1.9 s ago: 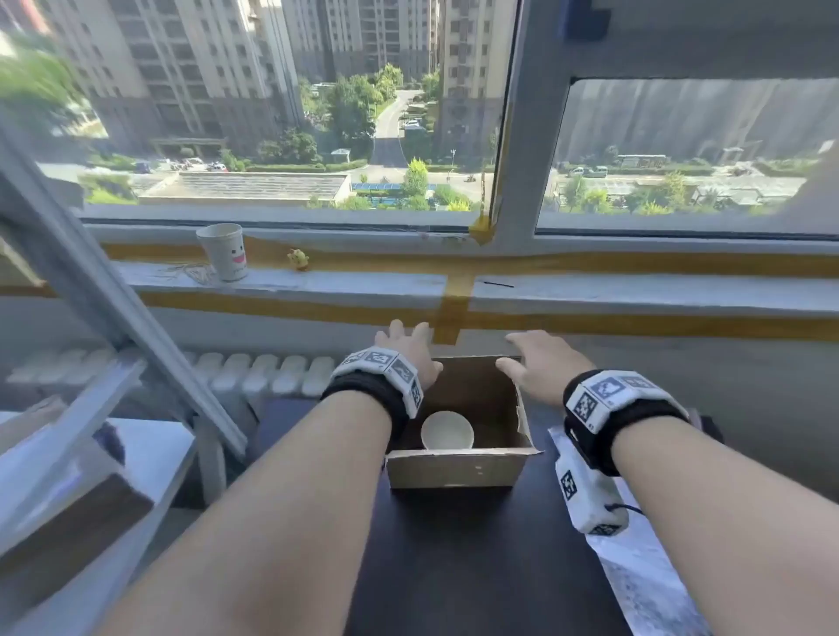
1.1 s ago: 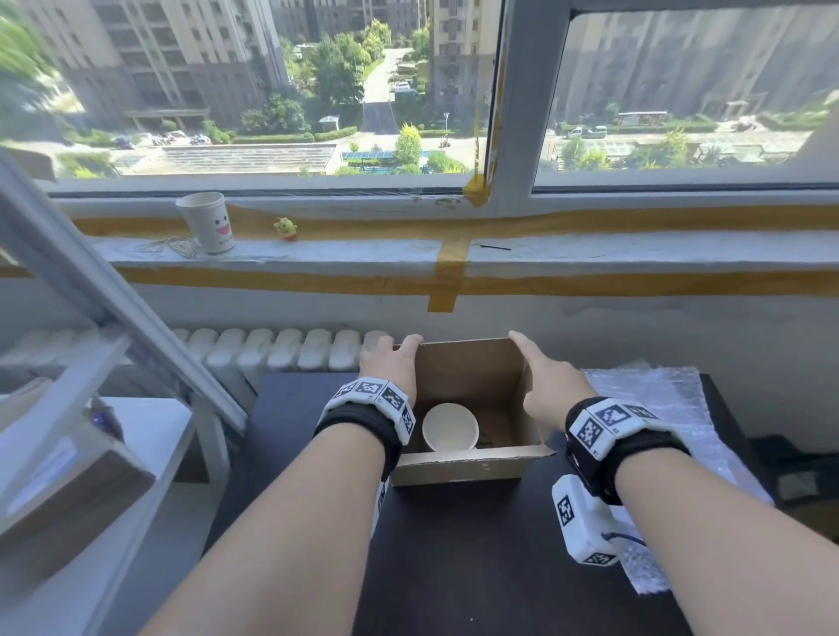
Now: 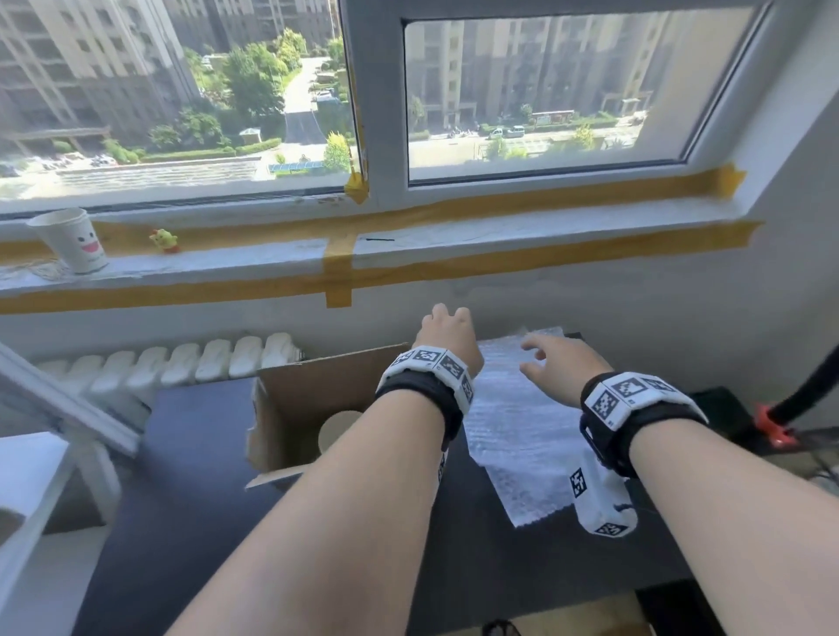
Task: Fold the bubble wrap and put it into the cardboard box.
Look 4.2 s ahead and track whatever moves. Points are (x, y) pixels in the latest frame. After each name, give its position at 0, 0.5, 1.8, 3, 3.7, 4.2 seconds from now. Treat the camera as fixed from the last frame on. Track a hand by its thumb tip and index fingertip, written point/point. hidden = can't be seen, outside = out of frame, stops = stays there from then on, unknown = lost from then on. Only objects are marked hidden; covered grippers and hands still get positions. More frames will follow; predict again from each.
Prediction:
bubble wrap sheet: (524, 426) (525, 411) (406, 352) (290, 355) (273, 326) (286, 347)
left hand: (456, 347)/(463, 323) (480, 391)/(465, 361) (333, 324)/(355, 289) (264, 352)/(237, 355) (213, 322)/(237, 299) (251, 364)/(238, 333)
right hand: (523, 360)/(522, 343) (539, 398)/(537, 384) (477, 335)/(452, 306) (340, 310)/(347, 299) (370, 332)/(328, 293) (354, 330)/(339, 316)

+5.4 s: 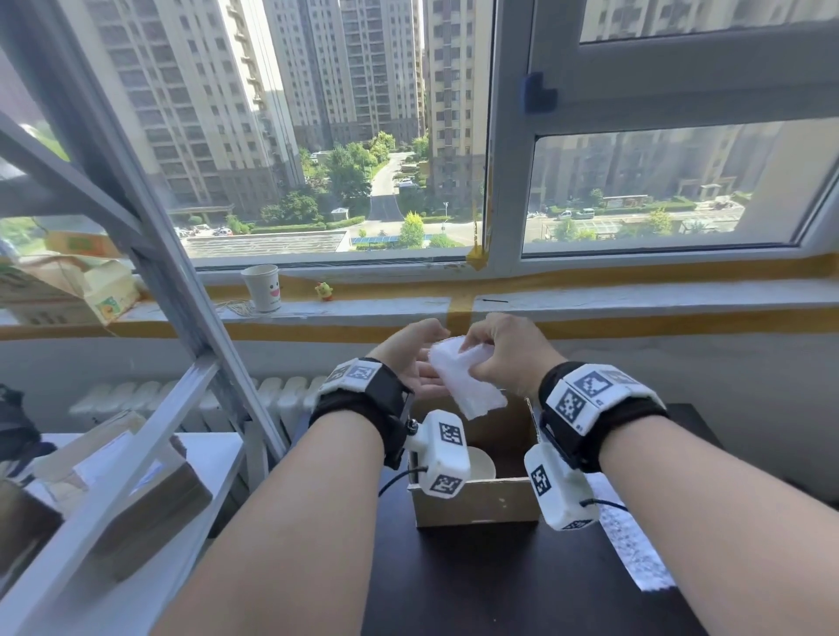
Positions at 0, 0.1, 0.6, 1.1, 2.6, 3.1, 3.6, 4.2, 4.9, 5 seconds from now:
open cardboard box: (482, 472) (482, 472) (482, 472) (482, 472) (480, 445) (479, 445) (496, 452) stops
bubble wrap sheet: (464, 375) (455, 382) (469, 393) (486, 424) (501, 462) (500, 463) (511, 458) stops
bubble wrap sheet: (636, 544) (636, 544) (636, 544) (636, 544) (636, 544) (636, 544) (636, 544) (636, 544) (645, 479) (644, 475)
left hand: (451, 350)/(452, 360) (446, 363)/(438, 365) (458, 389)/(450, 360) (476, 406)/(468, 383) (438, 402)/(462, 404) (438, 405)/(462, 408) (476, 405)/(492, 393) (615, 409)/(610, 393) (598, 472)/(552, 433) (596, 468)/(556, 426)
right hand: (473, 364)/(457, 349) (459, 385)/(451, 375) (467, 392)/(478, 360) (495, 413)/(501, 406) (504, 454)/(504, 460) (505, 463)/(504, 464) (548, 409)/(527, 399) (678, 427)/(661, 411) (676, 496)/(675, 451) (684, 486)/(675, 443)

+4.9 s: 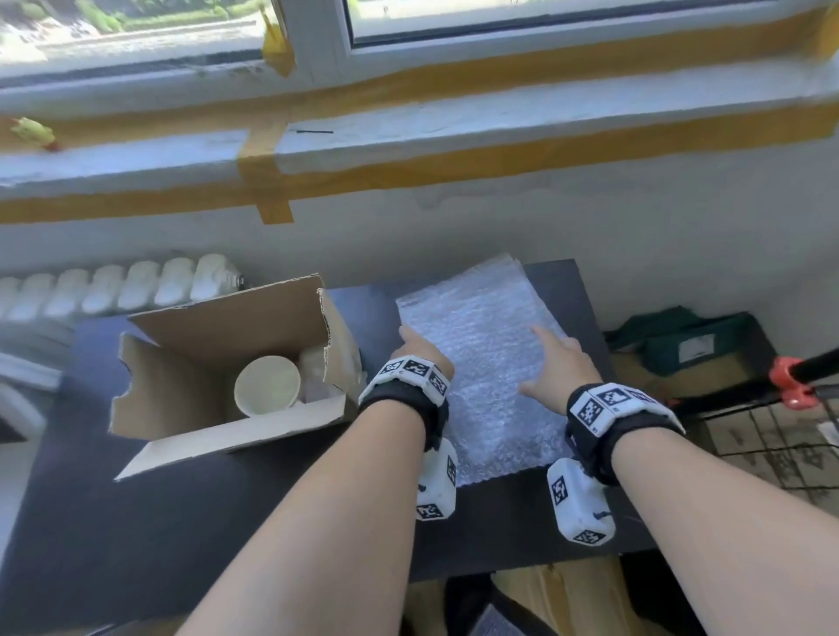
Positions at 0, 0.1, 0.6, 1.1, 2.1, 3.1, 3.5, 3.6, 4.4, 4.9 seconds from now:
bubble wrap sheet: (488, 367) (486, 365) (474, 351) (198, 332) (37, 345) (22, 369) (33, 407) (36, 402) (59, 388) (143, 381)
left hand: (436, 365)/(391, 321) (431, 363)/(395, 312) (438, 323)/(431, 272) (224, 284)/(212, 255) (35, 297)/(36, 253) (157, 313)/(65, 335) (148, 325)/(95, 351) (139, 338)/(123, 340) (105, 344)/(151, 318) (151, 355)/(160, 301)
right hand: (518, 383)/(534, 327) (529, 372)/(533, 320) (549, 304)/(528, 265) (362, 235)/(357, 237) (239, 340)/(178, 291) (188, 258)/(191, 242) (134, 287)/(145, 300) (136, 307)/(138, 269) (124, 324)/(116, 286) (192, 357)/(217, 365)

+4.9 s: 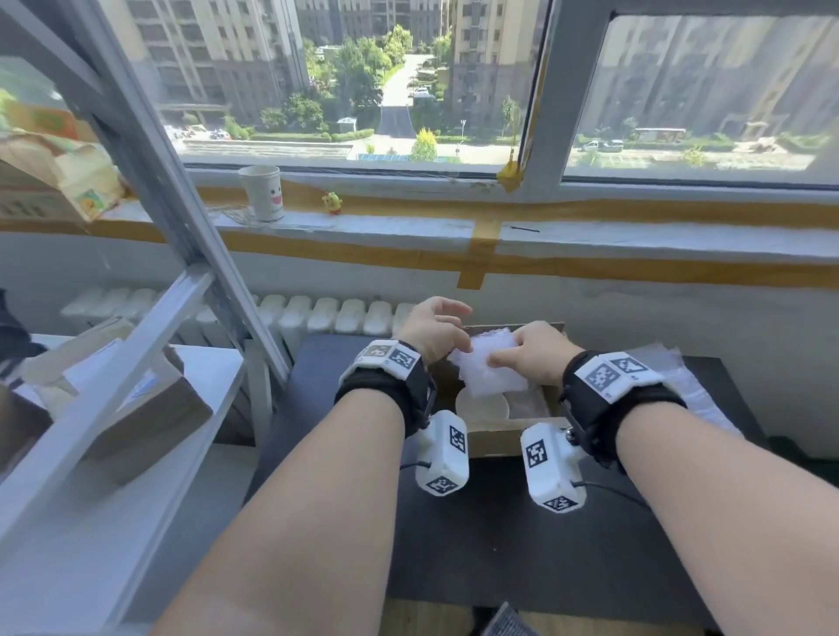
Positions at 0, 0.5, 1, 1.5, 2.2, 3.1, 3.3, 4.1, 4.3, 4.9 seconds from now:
open cardboard box: (498, 404) (496, 390) (501, 387) (499, 376) (499, 383) (498, 388) (499, 387) (503, 386) (501, 388) (509, 394)
bubble wrap sheet: (489, 363) (452, 390) (447, 400) (442, 401) (451, 411) stops
left hand: (461, 353)/(470, 317) (429, 372)/(433, 358) (429, 372)/(432, 356) (431, 367)/(433, 352) (431, 370)/(430, 358) (431, 372)/(430, 360) (431, 371)/(429, 360) (433, 370)/(433, 361) (433, 370)/(431, 360) (446, 343)/(456, 322)
right hand: (488, 360)/(511, 368) (443, 385)/(465, 382) (433, 395)/(451, 400) (451, 399)/(455, 398) (465, 404)/(448, 414) (480, 398)/(471, 412) (480, 397)/(471, 410) (475, 425)/(459, 428) (475, 405)/(451, 415) (527, 366)/(510, 369)

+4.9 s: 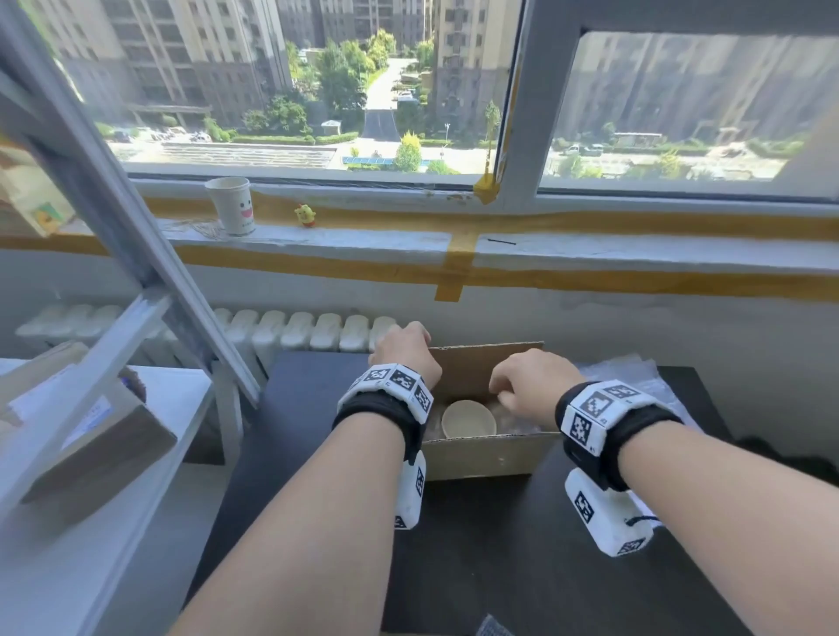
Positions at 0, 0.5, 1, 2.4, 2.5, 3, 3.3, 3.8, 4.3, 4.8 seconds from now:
open cardboard box: (485, 413) (485, 422) (469, 435) (491, 394) stops
bubble wrap sheet: (642, 387) (642, 387) (642, 387) (642, 387) (642, 387) (667, 410) (659, 413) (638, 309) (649, 259) (611, 321)
left hand: (419, 363)/(430, 339) (447, 385)/(461, 357) (428, 403)/(417, 395) (560, 362)/(571, 348) (572, 376)/(582, 369) (572, 341)/(579, 353) (567, 353)/(583, 361) (548, 317)/(561, 322) (573, 244)/(535, 267) (551, 255)/(514, 296)
right hand: (501, 386)/(485, 388) (512, 410)/(531, 436) (529, 401)/(511, 374) (609, 363)/(601, 371) (619, 378)/(613, 386) (577, 447)/(602, 445) (596, 444)/(599, 439) (639, 323)/(636, 331) (699, 206)/(674, 232) (651, 240)/(649, 250)

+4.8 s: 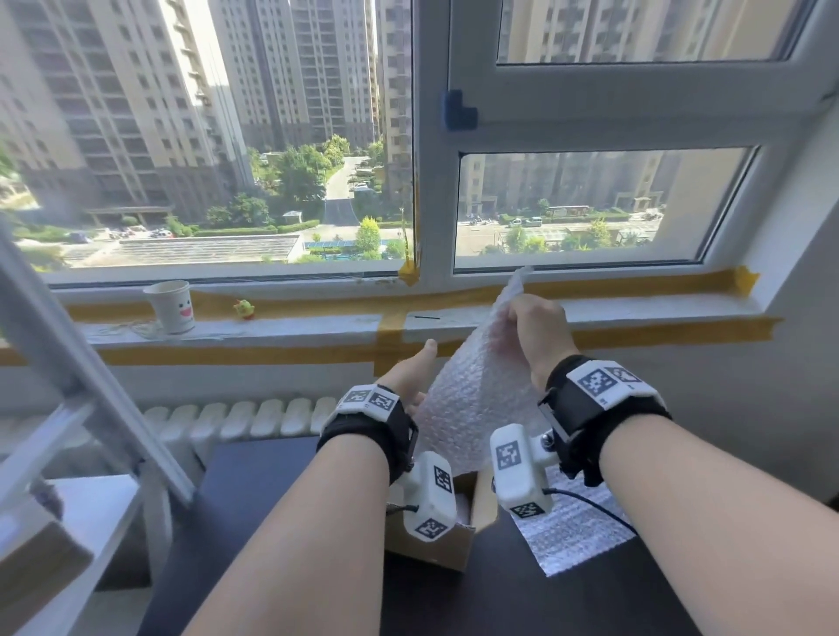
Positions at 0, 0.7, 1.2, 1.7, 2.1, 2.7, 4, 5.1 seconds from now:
open cardboard box: (439, 518) (439, 518) (439, 518) (439, 518) (439, 518) (439, 518) (411, 491) (416, 498)
bubble wrap sheet: (478, 387) (423, 381) (401, 366) (412, 358) (415, 353) (416, 385) (434, 444) (413, 467)
left hand: (444, 332)/(428, 368) (369, 373)/(376, 337) (361, 341)/(351, 342) (374, 359)/(374, 363) (354, 370)/(371, 357) (378, 394)/(382, 374) (332, 449)/(334, 437) (376, 500)/(379, 499)
right hand: (513, 316)/(506, 325) (480, 379)/(464, 337) (464, 350)/(470, 358) (454, 376)/(456, 365) (485, 374)/(467, 362) (473, 396)/(470, 381) (504, 444)/(502, 439) (460, 458)/(458, 461)

